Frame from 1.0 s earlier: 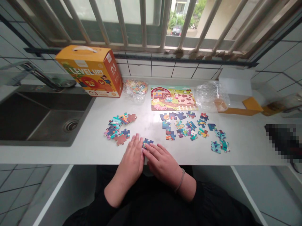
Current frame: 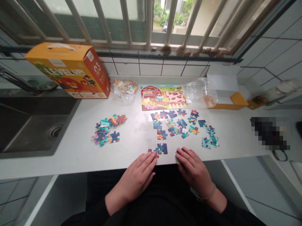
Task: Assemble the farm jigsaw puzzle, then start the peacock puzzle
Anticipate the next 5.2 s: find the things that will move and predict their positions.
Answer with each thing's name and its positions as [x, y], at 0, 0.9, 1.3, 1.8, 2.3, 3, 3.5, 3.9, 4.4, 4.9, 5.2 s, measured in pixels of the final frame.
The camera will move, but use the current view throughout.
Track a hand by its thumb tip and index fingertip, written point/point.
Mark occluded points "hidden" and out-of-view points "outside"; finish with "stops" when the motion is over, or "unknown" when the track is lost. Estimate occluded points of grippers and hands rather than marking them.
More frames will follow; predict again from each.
brown puzzle piece: [153, 153] [166, 150] [165, 149] [183, 139] [188, 139] stops
dark blue puzzle piece: [179, 151] [189, 139] [194, 139] [194, 139] [194, 139] [194, 139] [194, 139] [194, 139] [194, 139] hidden hidden
navy and orange puzzle piece: [115, 137] [115, 137] [114, 136] [132, 139] [159, 151] [182, 143] stops
teal and navy puzzle piece: hidden hidden hidden hidden [105, 136] [160, 152] [160, 155] [166, 150] [178, 146] stops
dark purple puzzle piece: hidden hidden hidden hidden hidden [113, 139] [113, 139] [138, 139] [133, 141] hidden hidden
left hand: [151, 172]/[158, 160] [162, 166]/[166, 150] [131, 151]/[122, 137] [142, 160]/[141, 147] [122, 148]/[120, 138] [159, 171]/[162, 156] [125, 151]/[118, 140] [141, 158]/[140, 142] [123, 136]/[123, 124] [118, 126]/[115, 116] [123, 125]/[120, 114]
right hand: [180, 163]/[175, 155] [184, 155]/[180, 145] [169, 165]/[163, 155] [179, 153]/[176, 143] [162, 164]/[156, 155] [169, 159]/[163, 148] [167, 158]/[164, 154] [166, 159]/[163, 157] [134, 142]/[128, 133] [123, 126]/[127, 114] [126, 123]/[127, 113]

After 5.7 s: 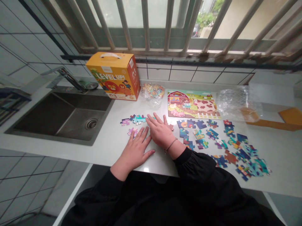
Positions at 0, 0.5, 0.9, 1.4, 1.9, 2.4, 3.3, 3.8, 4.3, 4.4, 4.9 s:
purple and navy puzzle piece: [125, 122] [123, 122] [114, 128] [118, 126] stops
left hand: [153, 150]/[153, 135] [136, 128]/[135, 117] [134, 129]/[131, 120] [150, 130]/[151, 121] [155, 133]/[156, 124] [157, 132]/[159, 123] [160, 132]/[165, 126] [157, 137]/[161, 129] [153, 136]/[157, 130] [155, 137]/[159, 131] [138, 146]/[141, 140]
right hand: [152, 129]/[146, 120] [139, 125]/[142, 115] [143, 127]/[145, 116] [160, 137]/[164, 124] [162, 127]/[162, 117] [161, 129]/[161, 119] [168, 128]/[171, 120] [165, 138]/[166, 131] [172, 125]/[173, 125] [169, 126]/[170, 125] [163, 155]/[160, 151]

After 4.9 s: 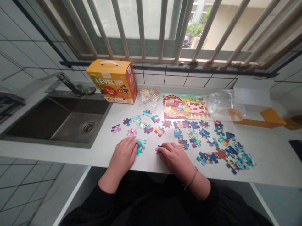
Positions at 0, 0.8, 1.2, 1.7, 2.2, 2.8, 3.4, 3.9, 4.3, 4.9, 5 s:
teal and navy puzzle piece: [202, 158] [202, 158] [202, 158] [203, 156] [191, 153] [190, 156] [188, 158] [188, 158] [191, 170] [230, 160] [235, 156]
dark purple puzzle piece: [159, 150] [147, 141] [152, 137] stops
pink puzzle piece: [132, 132] [132, 132] [132, 132] [132, 132] [132, 132] [132, 132] [132, 132] [132, 132] [133, 133] [138, 139] [139, 141]
teal and pink puzzle piece: [141, 148] [136, 150] [143, 149] [153, 146] [153, 146] [153, 146] [155, 148] [157, 151] stops
turquoise puzzle piece: [141, 143] [125, 145] stops
left hand: [136, 147]/[139, 141] [117, 156]/[115, 148] [143, 162]/[147, 152] [166, 166]/[170, 153] [187, 173]/[192, 159] [187, 174]/[191, 163] [165, 161]/[165, 153] [158, 160]/[159, 157] [135, 134]/[130, 133] [133, 142]/[141, 138] [133, 145]/[142, 141]
right hand: [160, 154]/[158, 151] [148, 153]/[145, 143] [149, 158]/[146, 144] [202, 170]/[200, 159] [193, 174]/[189, 161] [196, 173]/[192, 167] [194, 174]/[192, 169] [191, 174]/[190, 164] [195, 179]/[193, 177] [227, 161]/[232, 160] [231, 155]/[235, 154]

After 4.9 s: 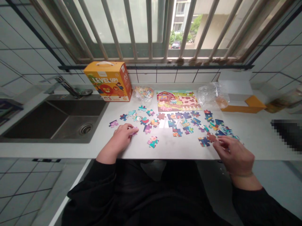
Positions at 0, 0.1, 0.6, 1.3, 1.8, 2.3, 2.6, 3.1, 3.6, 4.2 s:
pink puzzle piece: [134, 132] [135, 133] [136, 146] [160, 148] [172, 143] [162, 136] [161, 136] stops
teal and pink puzzle piece: [153, 142] [153, 142] [153, 142] [153, 142] [158, 146] [160, 146] stops
left hand: [130, 134]/[137, 131] [130, 137]/[138, 133] [139, 160]/[140, 150] [158, 160]/[167, 154] [156, 149]/[159, 143] [159, 150]/[161, 141] [159, 150]/[162, 145] [159, 151]/[162, 145] [159, 152]/[161, 147] [156, 145]/[157, 141]
right hand: [215, 140]/[218, 139] [218, 135]/[222, 134] [177, 154]/[174, 153] [168, 151]/[162, 150] [181, 147]/[176, 146] [168, 140]/[162, 141] [167, 141]/[162, 141] [166, 146]/[160, 143] stops

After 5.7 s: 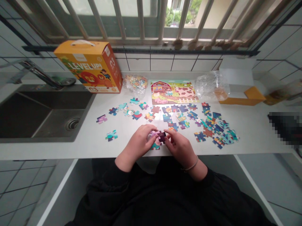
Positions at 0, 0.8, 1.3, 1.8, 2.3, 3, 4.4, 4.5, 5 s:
dark purple puzzle piece: [162, 137] [164, 142] [164, 143] [164, 144] [164, 143] [159, 144] stops
purple and navy puzzle piece: [101, 119] [101, 119] [101, 119] [101, 119] [101, 119] [102, 119] [157, 133] stops
left hand: [157, 136]/[158, 132] [155, 148]/[157, 142] [156, 148]/[157, 142] [156, 148]/[157, 142] [155, 149]/[159, 145] [105, 120]/[97, 121] [154, 145]/[154, 141] stops
right hand: [166, 138]/[163, 132] [168, 146]/[164, 143] [169, 149]/[161, 146] [168, 149]/[160, 146] [167, 149]/[160, 147] [163, 149]/[157, 147] [157, 132]/[157, 130] stops

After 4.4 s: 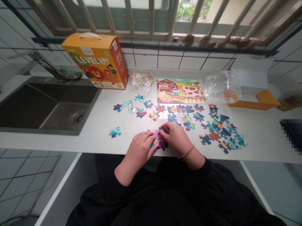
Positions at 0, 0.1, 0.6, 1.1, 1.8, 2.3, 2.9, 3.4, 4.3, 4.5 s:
dark teal patterned puzzle piece: hidden hidden hidden hidden hidden [214, 126] [201, 125] [173, 129] [150, 127] [151, 127]
left hand: [158, 145]/[157, 141] [157, 145]/[157, 140] [157, 146]/[158, 141] [156, 147]/[162, 141] [157, 145]/[162, 138] [157, 146]/[161, 138] [157, 147]/[161, 140] [157, 149]/[160, 146] [155, 149]/[156, 147] [155, 149]/[156, 146]
right hand: [161, 132]/[161, 129] [161, 131]/[162, 129] [160, 131]/[162, 131] [166, 139]/[164, 132] [192, 140]/[189, 137] [213, 129]/[217, 123] [203, 127]/[202, 123] [172, 130]/[176, 132] [153, 126]/[150, 124] [151, 128]/[150, 125]

